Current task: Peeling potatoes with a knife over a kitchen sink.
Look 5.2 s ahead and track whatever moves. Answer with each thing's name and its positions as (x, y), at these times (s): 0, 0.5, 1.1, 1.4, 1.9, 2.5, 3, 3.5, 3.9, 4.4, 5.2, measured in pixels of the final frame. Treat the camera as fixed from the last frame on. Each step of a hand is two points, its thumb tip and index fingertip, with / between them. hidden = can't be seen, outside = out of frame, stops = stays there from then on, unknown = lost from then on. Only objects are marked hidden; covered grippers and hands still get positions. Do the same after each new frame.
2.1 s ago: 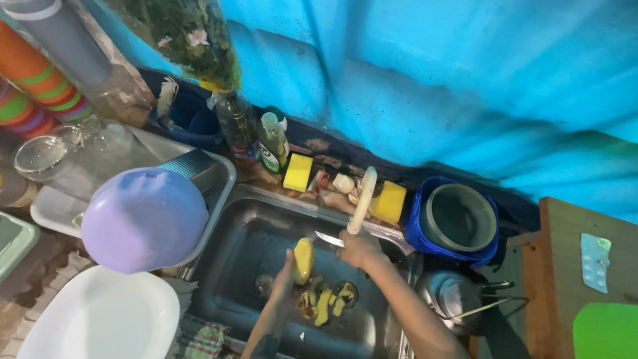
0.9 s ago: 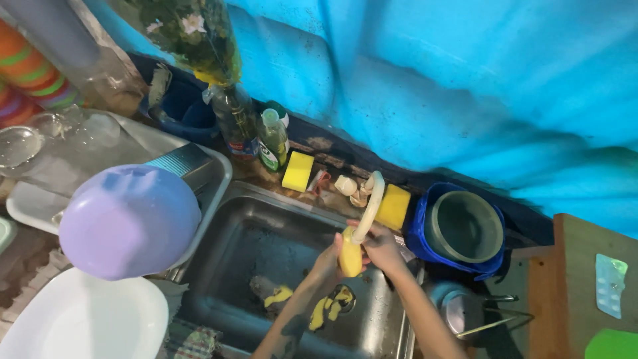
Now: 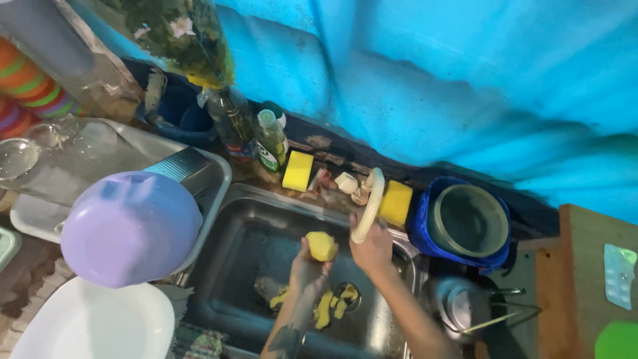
peeled yellow potato: (320, 246) (319, 274) (316, 302) (301, 332) (306, 332) (312, 349) (316, 358) (315, 353) (316, 358) outside (323, 354)
black-handled kitchen knife: (339, 231) (338, 280) (351, 357) (375, 335) (362, 337) outside outside outside outside outside outside
left hand: (300, 238)/(322, 237) (298, 264)/(319, 264) (295, 292)/(319, 290) (279, 302)/(309, 310) (292, 307)/(322, 310) (297, 316)/(325, 330) (308, 329)/(327, 327) (323, 336)/(330, 322) (309, 344)/(325, 326) (327, 345)/(340, 330) (324, 345)/(334, 313)
right hand: (351, 219)/(355, 216) (311, 307)/(347, 301) (326, 356)/(352, 355) (375, 348)/(371, 343) (359, 350)/(359, 336) outside outside outside outside outside outside

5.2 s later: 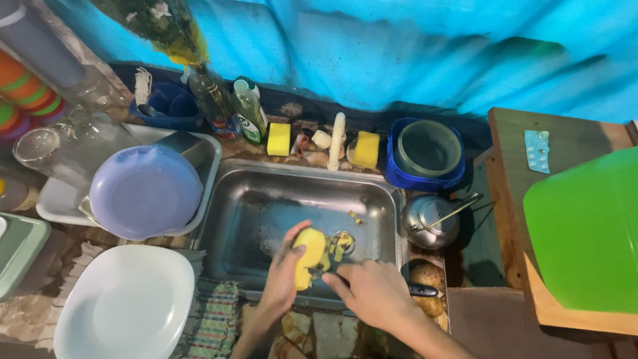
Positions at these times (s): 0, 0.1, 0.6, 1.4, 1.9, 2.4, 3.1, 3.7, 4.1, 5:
peeled yellow potato: (307, 255) (302, 252) (291, 246) (283, 235) (287, 242) (290, 247) (214, 267) (157, 282) (162, 295) (162, 295)
black-handled kitchen knife: (333, 274) (330, 273) (317, 277) (317, 261) (312, 267) (312, 257) (340, 256) (371, 303) (374, 297) (362, 281)
brown-skinned potato: hidden hidden hidden (376, 341) (376, 341) (376, 341) (376, 341) (366, 330) (364, 319) (326, 272)
left hand: (306, 247)/(312, 226) (296, 240)/(302, 220) (295, 253)/(282, 231) (271, 220)/(281, 207) (278, 224)/(284, 213) (276, 228)/(289, 219) (275, 275)/(275, 258) (174, 278)/(151, 269) (254, 269)/(240, 252) (311, 261)/(329, 253)
right hand: (325, 277)/(344, 286) (324, 276)/(344, 290) (321, 277)/(336, 302) (322, 262)/(325, 287) (312, 270)/(322, 271) (308, 258)/(317, 257) (340, 260)/(348, 261) (366, 332)/(367, 291) (359, 332)/(371, 306) (358, 251)/(352, 256)

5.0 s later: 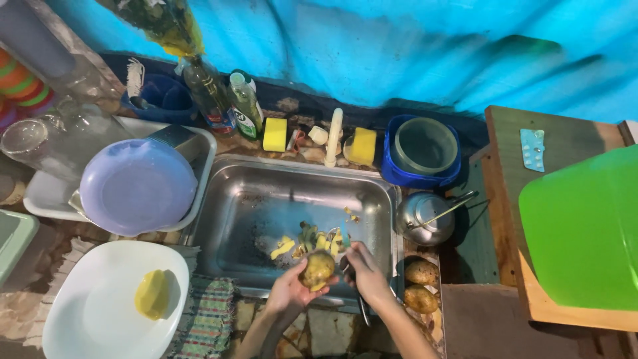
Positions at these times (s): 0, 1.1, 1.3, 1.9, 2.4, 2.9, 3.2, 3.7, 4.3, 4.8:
black-handled kitchen knife: (354, 279) (333, 252) (331, 253) (322, 257) (316, 277) (320, 262) (317, 268) (315, 267) (338, 241) (322, 246)
brown-skinned potato: (318, 270) (316, 267) (315, 267) (311, 267) (304, 262) (306, 266) (307, 264) (301, 257) (291, 259) (307, 262)
left hand: (303, 260)/(321, 251) (300, 251)/(318, 245) (300, 251)/(318, 246) (294, 249)/(312, 247) (286, 250)/(305, 250) (291, 250)/(308, 251) (289, 253)/(307, 250) (280, 245)/(301, 241) (272, 245)/(291, 247) (288, 247)/(307, 254)
right hand: (350, 250)/(344, 255) (303, 303)/(343, 260) (300, 301)/(341, 263) (299, 294)/(336, 269) (297, 288)/(325, 284) (299, 293)/(332, 259) (302, 288)/(333, 281) (311, 277)/(331, 288) (320, 253)/(344, 250) (296, 290)/(331, 255)

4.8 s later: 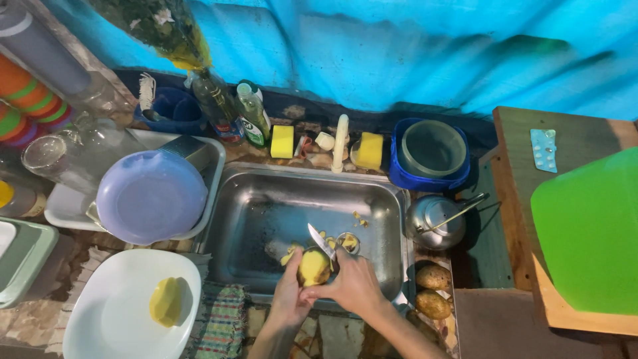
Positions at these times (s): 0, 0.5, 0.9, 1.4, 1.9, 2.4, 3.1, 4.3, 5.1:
black-handled kitchen knife: (329, 251) (323, 262) (316, 272) (323, 256) (320, 277) (317, 277) (327, 253) (321, 256) (314, 282)
right hand: (303, 296)/(338, 260) (304, 289)/(339, 280) (304, 286)/(333, 285) (306, 290)/(333, 265) (311, 287)/(335, 290) (310, 286)/(337, 290) (308, 304)/(335, 267) (305, 291)/(339, 273) (310, 291)/(337, 298)

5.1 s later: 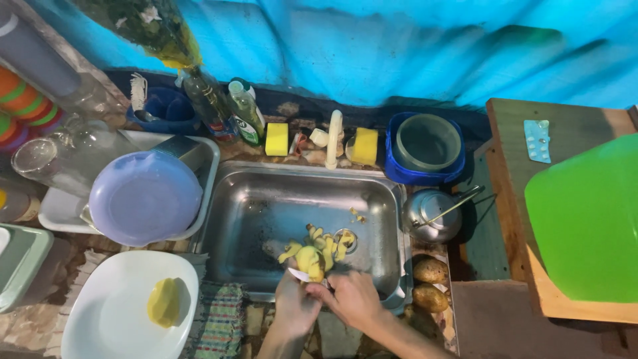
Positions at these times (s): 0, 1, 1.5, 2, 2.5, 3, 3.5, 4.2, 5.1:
black-handled kitchen knife: (313, 280) (324, 254) (323, 271) (328, 273) (328, 273) (329, 268) (340, 270) (329, 277) (322, 254)
left hand: (294, 260)/(308, 257) (297, 253)/(320, 253) (295, 252)/(318, 256) (293, 256)/(317, 259) (292, 256)/(317, 256) (293, 258)/(316, 255) (286, 256)/(310, 251) (289, 260)/(304, 255) (290, 256)/(312, 252)
right hand: (309, 290)/(336, 296) (306, 309)/(341, 266) (308, 299)/(342, 282) (313, 302)/(343, 271) (312, 297)/(340, 268) (312, 289)/(341, 273) (317, 292)/(339, 270) (318, 286)/(344, 289) (304, 315)/(335, 247)

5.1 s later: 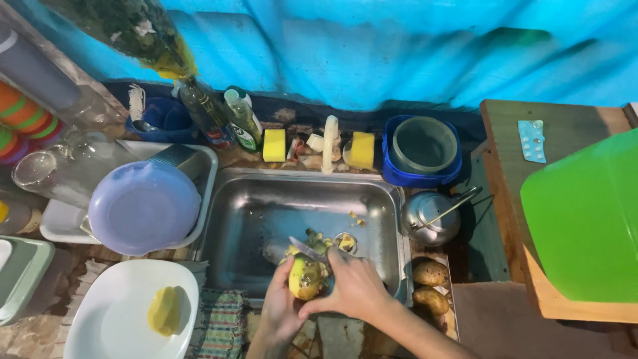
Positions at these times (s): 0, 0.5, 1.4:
black-handled kitchen knife: (320, 257) (323, 268) (319, 276)
right hand: (302, 317)/(334, 250) (308, 315)/(340, 281) (306, 306)/(342, 285)

